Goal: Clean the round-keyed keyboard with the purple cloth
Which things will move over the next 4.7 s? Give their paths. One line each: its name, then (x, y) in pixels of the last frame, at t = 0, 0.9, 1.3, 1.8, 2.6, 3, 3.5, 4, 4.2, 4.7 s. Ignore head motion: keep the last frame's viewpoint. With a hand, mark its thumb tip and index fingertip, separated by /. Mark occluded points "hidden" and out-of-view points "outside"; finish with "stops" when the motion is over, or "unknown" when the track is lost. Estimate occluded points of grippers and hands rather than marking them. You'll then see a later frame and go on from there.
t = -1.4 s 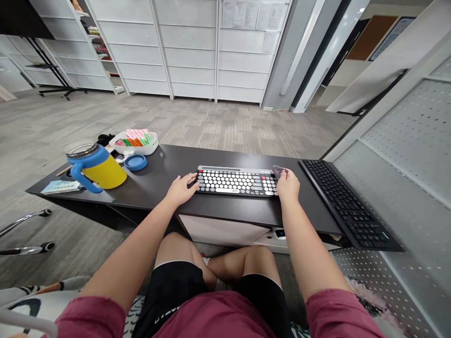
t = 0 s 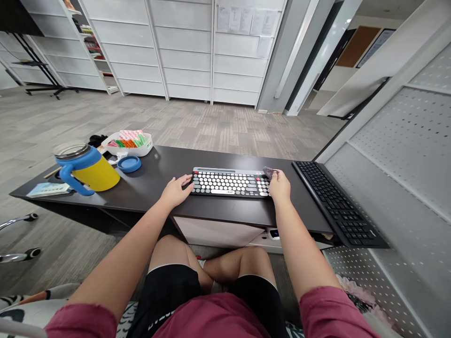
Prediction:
purple cloth: (269, 173) (271, 169) (258, 173) (272, 171) (274, 175) (276, 177) (278, 176) (279, 176) (277, 175) (274, 174)
left hand: (193, 184)/(194, 176) (193, 184)/(194, 176) (193, 184)/(194, 176) (193, 184)/(194, 177) (199, 185)/(192, 175) (199, 194)/(191, 169) (197, 192)/(188, 165) (198, 193)/(190, 167) (200, 196)/(193, 173) (200, 194)/(195, 175)
right hand: (275, 173)/(270, 172) (273, 173)/(270, 170) (259, 178)/(253, 175) (278, 171)/(273, 171) (275, 174)/(270, 173) (280, 171)/(276, 167) (283, 169)/(279, 167) (284, 170)/(280, 166) (281, 172)/(276, 169) (283, 174)/(279, 170)

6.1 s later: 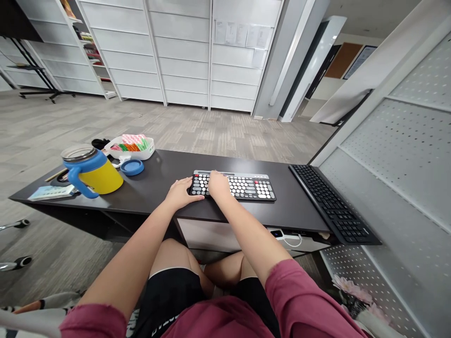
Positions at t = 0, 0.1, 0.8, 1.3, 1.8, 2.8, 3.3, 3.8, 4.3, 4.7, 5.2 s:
purple cloth: hidden hidden (253, 168) (269, 174) (269, 173) (264, 173) (269, 174) (270, 173) (270, 169) stops
left hand: (204, 197)/(199, 178) (204, 196)/(199, 179) (203, 196)/(197, 178) (203, 195)/(197, 177) (204, 195)/(196, 178) (204, 196)/(196, 178) (203, 196)/(198, 178) (202, 196)/(199, 175) (199, 194)/(192, 174) stops
right hand: (213, 180)/(211, 176) (204, 180)/(202, 177) (262, 165)/(256, 161) (271, 179)/(264, 175) (269, 180)/(261, 177) (267, 180)/(259, 175) (267, 179)/(263, 173) (271, 173)/(266, 172) (267, 175)/(267, 169) stops

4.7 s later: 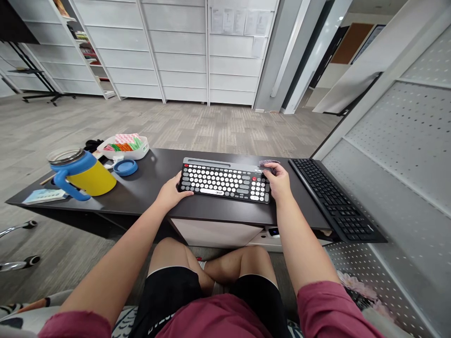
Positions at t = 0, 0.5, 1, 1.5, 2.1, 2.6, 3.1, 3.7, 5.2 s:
purple cloth: (268, 165) (268, 165) (269, 166) (269, 165) (268, 167) (269, 168) (267, 167) (279, 167) (184, 172)
left hand: (192, 192)/(187, 169) (193, 191)/(188, 172) (193, 192)/(189, 173) (193, 192)/(189, 173) (193, 192)/(189, 174) (193, 192)/(189, 173) (193, 192)/(189, 173) (193, 192)/(189, 173) (188, 194)/(190, 182)
right hand: (263, 171)/(264, 166) (261, 169)/(263, 166) (262, 169)/(263, 166) (265, 166)/(264, 163) (264, 167)/(264, 164) (261, 168)/(263, 165) (269, 164)/(264, 165) (283, 165)/(281, 163) (185, 183)/(177, 174)

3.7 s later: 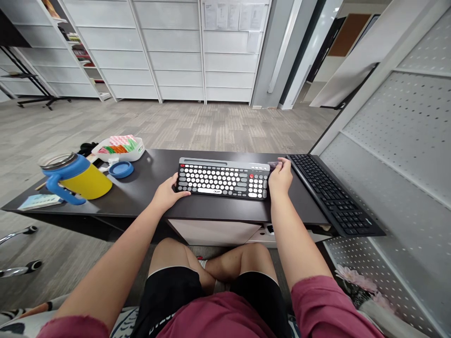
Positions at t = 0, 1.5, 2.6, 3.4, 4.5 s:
purple cloth: (276, 164) (180, 172) (270, 182) (268, 181) (272, 180)
left hand: (189, 192)/(184, 173) (185, 195)/(186, 183) (190, 195)/(186, 182) (196, 190)/(186, 180) (216, 196)/(228, 171)
right hand: (279, 162)/(278, 159) (181, 183)/(173, 175) (280, 179)/(275, 174) (279, 179)/(272, 175) (282, 176)/(276, 172)

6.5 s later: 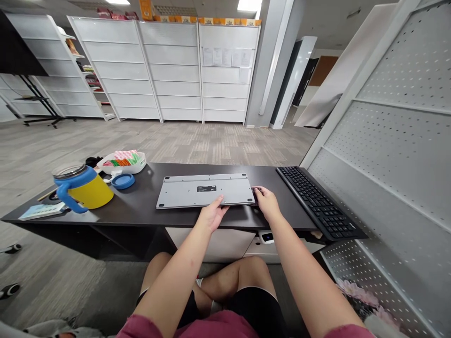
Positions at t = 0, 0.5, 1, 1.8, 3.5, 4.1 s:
round-keyed grey keyboard: (206, 191) (214, 189) (216, 190) (215, 194) (222, 196) (216, 195)
purple cloth: (256, 192) (263, 188) (263, 189) (247, 182) (195, 199) (252, 192)
left hand: (223, 195)/(222, 191) (242, 211)/(237, 203) (217, 200)/(218, 195) (221, 205)/(219, 196) (224, 208)/(220, 194) (223, 207)/(221, 202)
right hand: (254, 189)/(251, 190) (262, 184)/(256, 187) (262, 186)/(257, 187) (247, 179)/(246, 183) (201, 189)/(192, 194) (253, 193)/(252, 195)

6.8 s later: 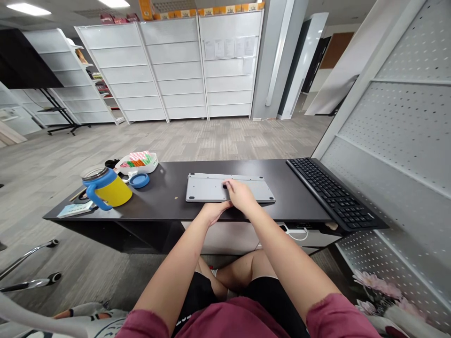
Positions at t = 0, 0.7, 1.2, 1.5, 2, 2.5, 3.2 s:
purple cloth: (226, 185) (249, 199) (272, 191) (274, 197) (246, 194) (220, 197) (236, 184)
right hand: (228, 184)/(223, 184) (254, 203)/(245, 198) (274, 194)/(272, 193) (275, 199)/(273, 197) (249, 196)/(245, 193) (223, 201)/(214, 201) (237, 185)/(233, 185)

